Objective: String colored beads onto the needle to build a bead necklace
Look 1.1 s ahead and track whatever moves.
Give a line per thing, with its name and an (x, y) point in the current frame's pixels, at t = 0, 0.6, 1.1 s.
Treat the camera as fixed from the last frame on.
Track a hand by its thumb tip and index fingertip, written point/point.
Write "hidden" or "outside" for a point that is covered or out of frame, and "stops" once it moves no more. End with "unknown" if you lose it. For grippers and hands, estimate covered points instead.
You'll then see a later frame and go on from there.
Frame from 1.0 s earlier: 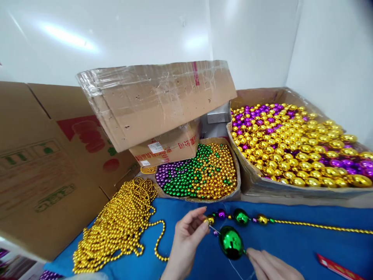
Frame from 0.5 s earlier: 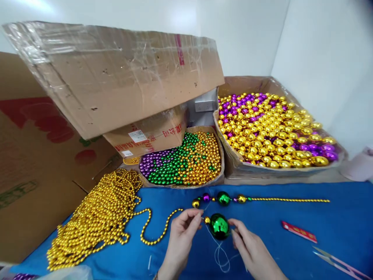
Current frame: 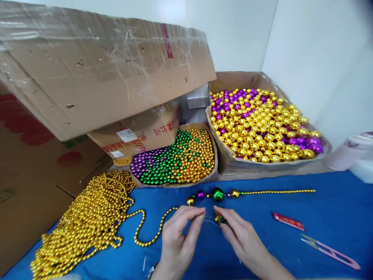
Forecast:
long beading needle: (210, 219) (292, 203) outside
left hand: (201, 219)/(206, 213) (238, 230)/(237, 226) (200, 210)/(203, 202)

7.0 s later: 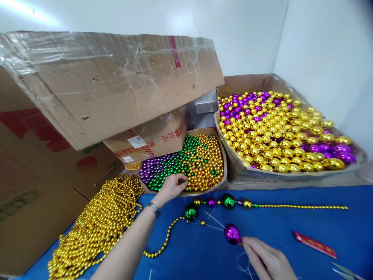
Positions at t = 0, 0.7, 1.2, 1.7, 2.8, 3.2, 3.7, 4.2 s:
long beading needle: (214, 219) (216, 209) (219, 209) (226, 206) (257, 203) (260, 203) (257, 195) (255, 188)
large purple bead: (232, 234) (231, 225) (234, 224) (242, 222) (274, 220) (276, 219) (274, 215) (273, 212)
small green bead: hidden (204, 191) (208, 197) (219, 194) (252, 187) (258, 187) (261, 194) (264, 200)
left hand: (185, 183)/(188, 181) (203, 190)/(202, 187) (207, 196)/(208, 192) (219, 194)/(217, 189) (251, 186)/(249, 180) (261, 190)/(256, 181) (257, 142)/(254, 139) (247, 162)/(246, 157)
right hand: (245, 251)/(237, 244) (247, 241)/(239, 243) (251, 241)/(243, 244) (260, 240)/(255, 246) (297, 239)/(288, 247) (299, 239)/(289, 246) unknown

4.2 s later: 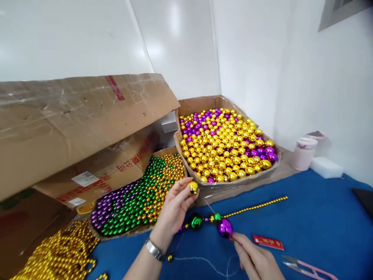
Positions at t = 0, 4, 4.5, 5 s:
long beading needle: (210, 207) hidden hidden (166, 240)
large purple bead: (225, 228) hidden hidden (195, 268)
small green bead: (217, 218) hidden hidden (186, 259)
medium gold bead: (193, 187) (178, 255) (176, 252) (176, 250)
left hand: (190, 185)/(193, 179) (174, 262)/(174, 236) (122, 204)/(121, 201) (142, 228)/(147, 221)

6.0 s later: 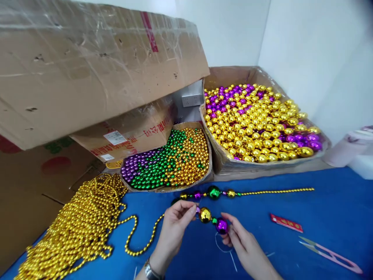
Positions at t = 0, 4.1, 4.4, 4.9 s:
long beading needle: hidden (212, 207) (198, 221) (203, 219)
large purple bead: (222, 226) (170, 228) stops
small green bead: (214, 221) (180, 230) stops
medium gold bead: (205, 215) (189, 232) stops
small purple bead: (198, 210) (199, 233) stops
right hand: (229, 228)/(222, 216) (226, 237)/(218, 226) (219, 248)/(210, 239) (223, 248)/(214, 237)

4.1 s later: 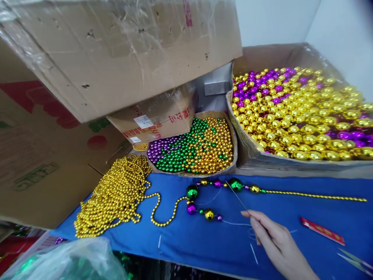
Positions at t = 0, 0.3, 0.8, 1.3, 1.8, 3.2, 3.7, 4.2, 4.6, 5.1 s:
long beading needle: (236, 196) (221, 206) (226, 206) (224, 207) (213, 226) (222, 229) (221, 207) (220, 188) (220, 190) hidden
large green bead: hidden hidden (173, 204) (172, 208) (187, 209) (205, 217) (221, 211) (236, 205) stops
small gold bead: hidden hidden hidden hidden hidden hidden hidden (206, 167) (213, 180) (227, 192)
right hand: (251, 227)/(242, 215) (243, 235)/(234, 225) (247, 236)/(238, 224) (246, 238)/(237, 228) (239, 250)/(228, 241) (235, 244)/(230, 249) unknown

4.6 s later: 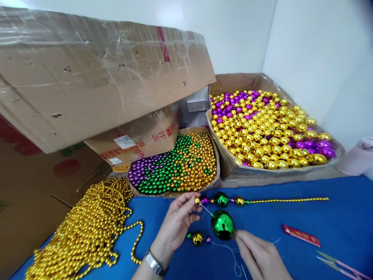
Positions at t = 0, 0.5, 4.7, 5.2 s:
large green bead: (222, 225) (223, 223) (245, 243) (245, 243)
small gold bead: (197, 201) (212, 211) hidden hidden
left hand: (195, 199)/(198, 195) (214, 210)/(213, 208) (183, 177)/(185, 177) (178, 183)/(175, 182)
right hand: (241, 244)/(238, 252) (238, 236)/(233, 238) unknown

